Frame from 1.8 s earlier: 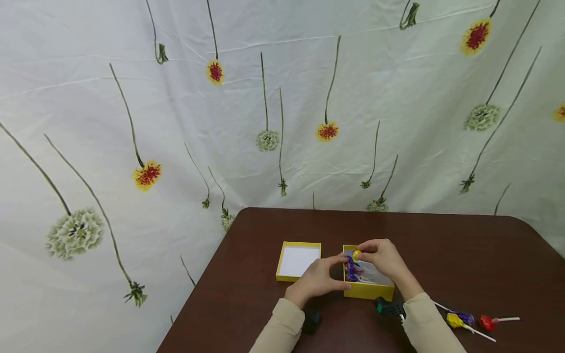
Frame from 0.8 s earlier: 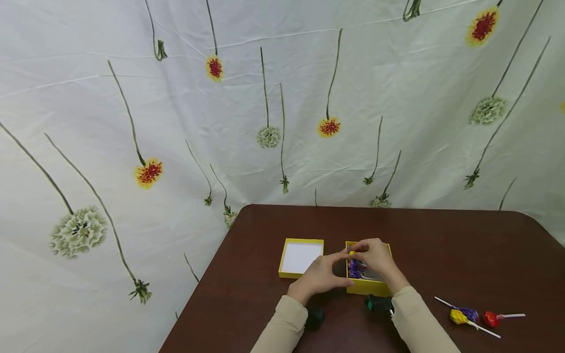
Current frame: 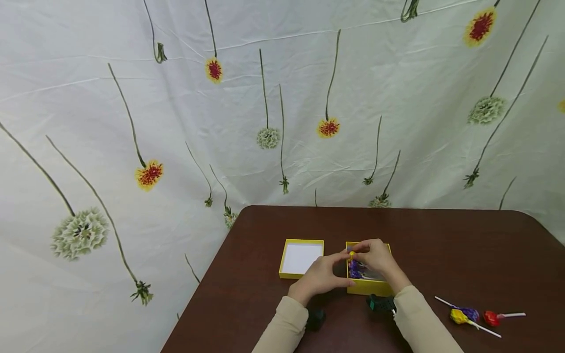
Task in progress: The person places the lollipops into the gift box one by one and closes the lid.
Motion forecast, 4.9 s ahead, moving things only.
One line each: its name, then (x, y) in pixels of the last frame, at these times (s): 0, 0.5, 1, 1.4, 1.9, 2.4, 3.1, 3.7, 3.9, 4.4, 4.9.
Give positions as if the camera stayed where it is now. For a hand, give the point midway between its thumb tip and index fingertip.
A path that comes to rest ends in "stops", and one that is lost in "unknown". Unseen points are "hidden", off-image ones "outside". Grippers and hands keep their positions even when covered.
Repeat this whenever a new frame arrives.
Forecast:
yellow lollipop: (459, 317) (459, 317) (459, 317) (459, 317) (455, 317) (455, 319) (455, 317) (435, 293) (430, 286) (411, 272) (387, 257)
right hand: (341, 253) (357, 247) (403, 266) (431, 295) (438, 311) (437, 312) (437, 317) (420, 293) (415, 286) (396, 270) (375, 256)

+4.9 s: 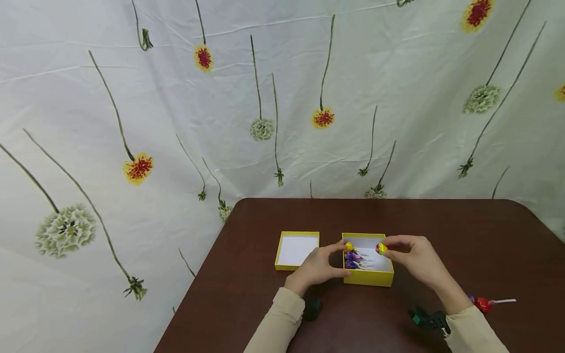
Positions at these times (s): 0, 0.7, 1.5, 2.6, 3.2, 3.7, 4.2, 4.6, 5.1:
yellow lollipop: (381, 249) (361, 251) (351, 255) stops
purple lollipop: (471, 300) (471, 300) (471, 300) (471, 300) (471, 300) (462, 298) (468, 301) (464, 300) (457, 293)
right hand: (370, 248) (349, 250) (339, 256) (356, 250) (417, 274) (440, 293) (450, 302) (447, 298) (442, 291)

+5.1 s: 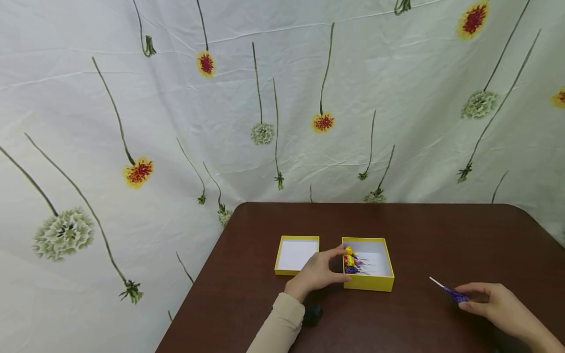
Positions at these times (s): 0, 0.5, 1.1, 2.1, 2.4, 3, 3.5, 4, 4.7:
purple lollipop: (459, 297) (446, 285) (426, 262) (377, 242) (367, 242) (357, 247) (353, 250) stops
right hand: (443, 295) (431, 284) (412, 260) (363, 242) (354, 242) (344, 246) (340, 249) (338, 249) (344, 248)

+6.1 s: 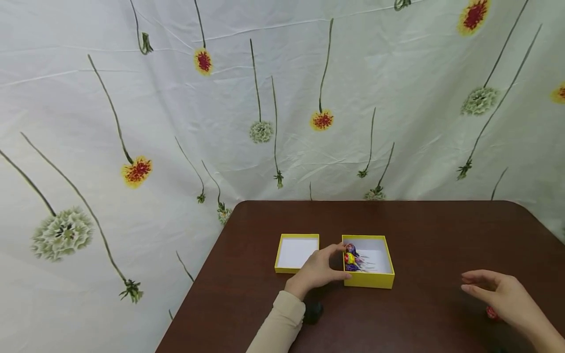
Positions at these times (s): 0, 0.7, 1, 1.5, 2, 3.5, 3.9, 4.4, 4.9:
red lollipop: (492, 313) (494, 312) (493, 312) (489, 309) (478, 305) (427, 272) (410, 264) (391, 250) (375, 246)
right hand: (447, 279) (483, 310) (478, 312) (470, 310) (457, 304) (412, 273) (395, 265) (377, 252) (362, 246)

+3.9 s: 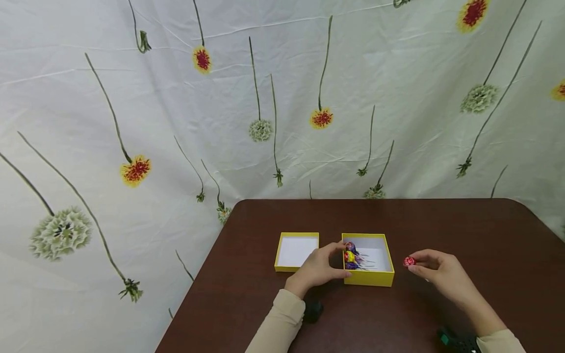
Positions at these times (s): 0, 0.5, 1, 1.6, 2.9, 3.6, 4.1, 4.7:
red lollipop: (410, 262) (391, 249) (375, 245) (367, 248) (360, 256) (360, 259) (360, 258) (385, 268)
right hand: (395, 263) (377, 251) (361, 245) (354, 248) (346, 257) (346, 257) (347, 249) (304, 254)

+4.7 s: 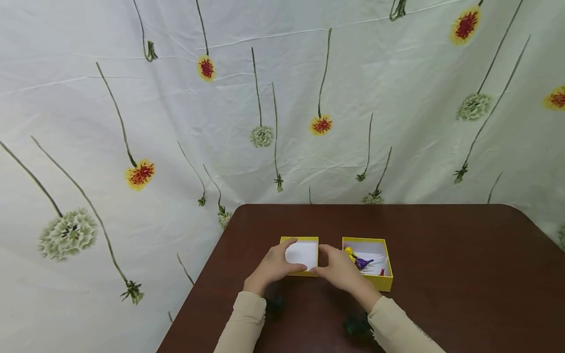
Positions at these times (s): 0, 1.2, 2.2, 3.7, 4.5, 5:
yellow gift box lid: (299, 255) (297, 255) (302, 238) (352, 220) (372, 247) (370, 252)
left hand: (290, 252) (277, 263) (279, 238) (320, 216) (342, 251) (340, 258)
right hand: (304, 257) (301, 263) (306, 241) (362, 214) (379, 251) (377, 257)

